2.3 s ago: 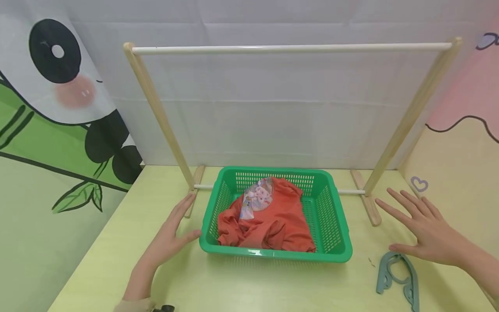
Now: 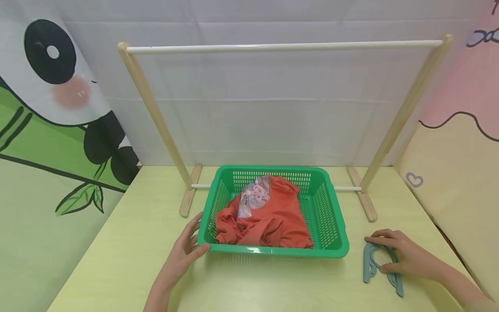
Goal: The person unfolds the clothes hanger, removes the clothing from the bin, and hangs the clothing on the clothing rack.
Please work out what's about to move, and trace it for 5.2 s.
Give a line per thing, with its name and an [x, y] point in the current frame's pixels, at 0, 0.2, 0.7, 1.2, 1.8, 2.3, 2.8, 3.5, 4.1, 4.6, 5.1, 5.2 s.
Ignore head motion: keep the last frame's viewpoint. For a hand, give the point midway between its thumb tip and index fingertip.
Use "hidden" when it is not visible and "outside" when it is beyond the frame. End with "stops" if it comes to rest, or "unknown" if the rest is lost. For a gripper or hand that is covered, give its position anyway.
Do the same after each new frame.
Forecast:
teal folding clothes hanger: [381, 263] [372, 255] [368, 250] [367, 248] [367, 244] [368, 239] [368, 242] [370, 240] [377, 227] [365, 198] [342, 179] [336, 177]
right hand: [363, 253] [355, 247] [356, 244] [366, 256] [369, 250] [377, 245] [380, 236] [378, 230] [383, 215] [376, 188] [352, 167] [347, 166]

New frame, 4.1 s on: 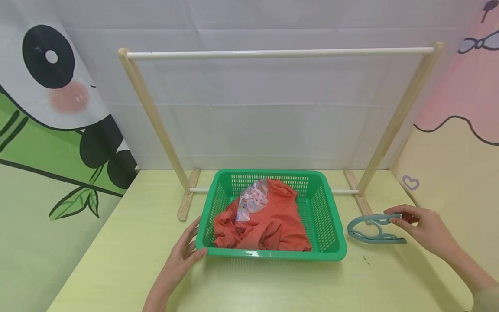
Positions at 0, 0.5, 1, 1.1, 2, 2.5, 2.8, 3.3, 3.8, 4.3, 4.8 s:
teal folding clothes hanger: [374, 229] [362, 200] [340, 181] [334, 179] [283, 180] [281, 188] [285, 195] [285, 198] [280, 200] [276, 202] [275, 199]
left hand: [198, 231] [198, 231] [197, 231] [198, 231] [198, 231] [197, 231] [198, 231] [192, 220] [222, 196] [250, 196] [245, 196]
right hand: [380, 217] [373, 190] [349, 169] [344, 168] [295, 168] [297, 177] [301, 184] [302, 188] [297, 189] [292, 191] [291, 185]

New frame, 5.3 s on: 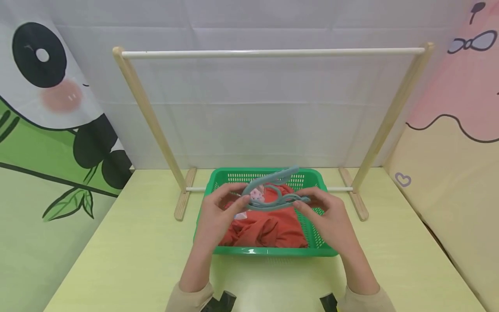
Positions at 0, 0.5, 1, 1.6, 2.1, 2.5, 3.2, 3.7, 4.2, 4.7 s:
teal folding clothes hanger: [273, 196] [273, 209] [274, 218] [275, 208] [274, 204] [274, 202] [277, 197] [275, 200] [271, 184] [275, 182]
left hand: [243, 193] [253, 195] [258, 196] [235, 187] [226, 187] [222, 189] [225, 194] [236, 205] [233, 195] [239, 195]
right hand: [287, 199] [285, 207] [287, 207] [308, 196] [316, 194] [317, 192] [321, 188] [318, 188] [307, 193] [303, 197]

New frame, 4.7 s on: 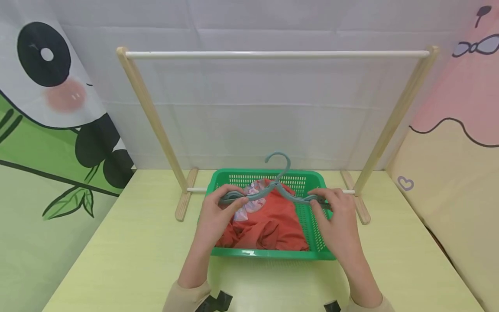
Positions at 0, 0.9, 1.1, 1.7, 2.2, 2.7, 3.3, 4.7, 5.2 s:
teal folding clothes hanger: [276, 184] [273, 188] [274, 187] [272, 184] [269, 185] [273, 187] [270, 185] [255, 176] [258, 180]
left hand: [240, 196] [249, 201] [250, 200] [248, 197] [245, 199] [249, 201] [245, 199] [234, 190] [235, 194]
right hand: [304, 199] [298, 203] [297, 201] [296, 197] [308, 188] [304, 183] [327, 169] [337, 190] [328, 197]

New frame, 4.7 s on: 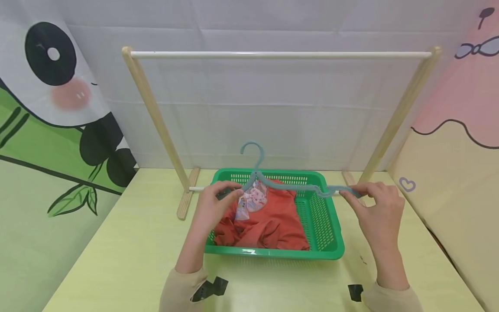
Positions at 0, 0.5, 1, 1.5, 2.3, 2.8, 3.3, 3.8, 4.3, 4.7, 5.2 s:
teal folding clothes hanger: [257, 176] [260, 179] [267, 182] [271, 179] [279, 177] [282, 173] [283, 175] [285, 174] [293, 164] [293, 166] [285, 170]
left hand: [236, 189] [237, 193] [246, 196] [239, 194] [221, 176] [210, 170] [212, 163] [213, 175] [208, 174] [208, 178] [223, 181]
right hand: [338, 190] [330, 197] [302, 201] [305, 203] [315, 201] [318, 198] [319, 199] [322, 198] [325, 192] [325, 193] [319, 197]

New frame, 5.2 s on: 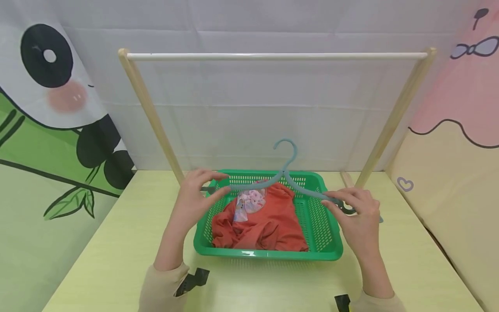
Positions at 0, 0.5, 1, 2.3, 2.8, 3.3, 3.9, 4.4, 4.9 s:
teal folding clothes hanger: [284, 172] [281, 173] [286, 176] [287, 175] [290, 173] [293, 170] [298, 166] [302, 163] [308, 159]
left hand: [222, 184] [241, 190] [246, 191] [248, 189] [251, 188] [252, 185] [251, 217] [255, 231] [238, 211]
right hand: [317, 199] [314, 196] [304, 195] [292, 190] [298, 190] [301, 185] [305, 179] [308, 176] [313, 173]

